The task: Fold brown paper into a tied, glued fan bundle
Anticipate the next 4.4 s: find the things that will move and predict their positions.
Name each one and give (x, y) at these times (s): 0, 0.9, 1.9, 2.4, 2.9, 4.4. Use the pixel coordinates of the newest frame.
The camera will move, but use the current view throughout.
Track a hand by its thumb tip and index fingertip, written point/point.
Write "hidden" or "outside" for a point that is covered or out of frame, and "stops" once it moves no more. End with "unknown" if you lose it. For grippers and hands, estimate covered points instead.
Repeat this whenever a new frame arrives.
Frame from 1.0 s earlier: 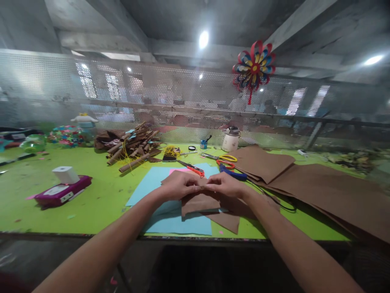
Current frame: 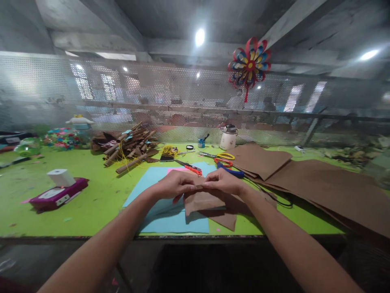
brown paper sheet with accordion folds: (204, 199) (197, 183) (198, 199) (199, 199) (199, 197) (194, 192)
left hand: (198, 189)/(189, 195) (196, 182)/(199, 185) unknown
right hand: (205, 184)/(209, 189) (209, 183)/(202, 178) (204, 190)/(202, 193) (201, 193)/(201, 194) (211, 196)/(207, 198) (201, 184)/(197, 183)

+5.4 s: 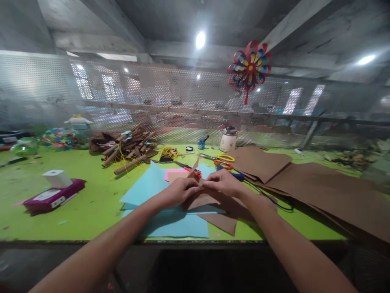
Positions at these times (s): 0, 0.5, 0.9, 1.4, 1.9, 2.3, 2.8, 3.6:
brown paper sheet with accordion folds: (201, 196) (201, 194) (201, 194) (202, 196) (203, 187) (202, 190) (199, 201) (199, 197)
right hand: (205, 185)/(206, 189) (208, 184)/(213, 188) (206, 186)/(206, 190) (205, 186)/(206, 187) (206, 188)/(198, 180) (205, 185)/(197, 183) (203, 195)/(198, 196) (211, 197)/(208, 201)

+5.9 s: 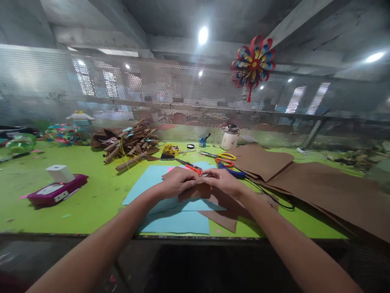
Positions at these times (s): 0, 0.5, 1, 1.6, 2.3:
brown paper sheet with accordion folds: (196, 190) (196, 192) (197, 192) (201, 187) (206, 188)
right hand: (205, 182)/(200, 177) (203, 182)/(207, 188) (203, 184)/(204, 189) (208, 179)/(209, 183) (209, 192)/(201, 185)

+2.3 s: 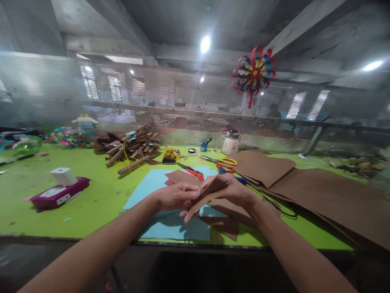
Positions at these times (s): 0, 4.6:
brown paper sheet with accordion folds: (208, 194) (193, 196)
left hand: (201, 195)/(201, 206) (198, 188)/(196, 193)
right hand: (211, 198)/(203, 190) (203, 192)/(200, 188)

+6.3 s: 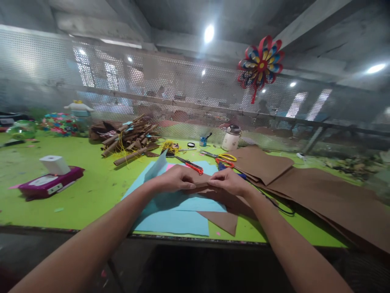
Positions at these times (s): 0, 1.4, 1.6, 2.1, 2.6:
brown paper sheet with accordion folds: (202, 187) (202, 189) (202, 179) stops
right hand: (210, 183)/(211, 190) (211, 185)/(213, 193) (217, 171)/(210, 174) (202, 193)/(197, 186) (203, 188)/(200, 184)

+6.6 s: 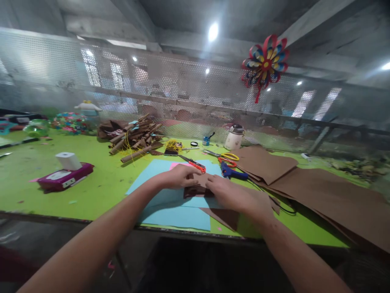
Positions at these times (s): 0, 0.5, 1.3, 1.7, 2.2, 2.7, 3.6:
brown paper sheet with accordion folds: (199, 186) (192, 184) (195, 172) (195, 175) (196, 176) (199, 177) (201, 180)
left hand: (198, 183)/(204, 179) (196, 177)/(201, 182) (196, 173)/(200, 169) (202, 179)/(204, 174) (203, 180)/(203, 180) (206, 179)/(202, 184) unknown
right hand: (209, 194)/(200, 188) (201, 184)/(200, 176) (210, 163)/(206, 160) (201, 167)/(203, 160) (203, 167)/(203, 161) (206, 165)/(205, 160) (204, 167)/(206, 167)

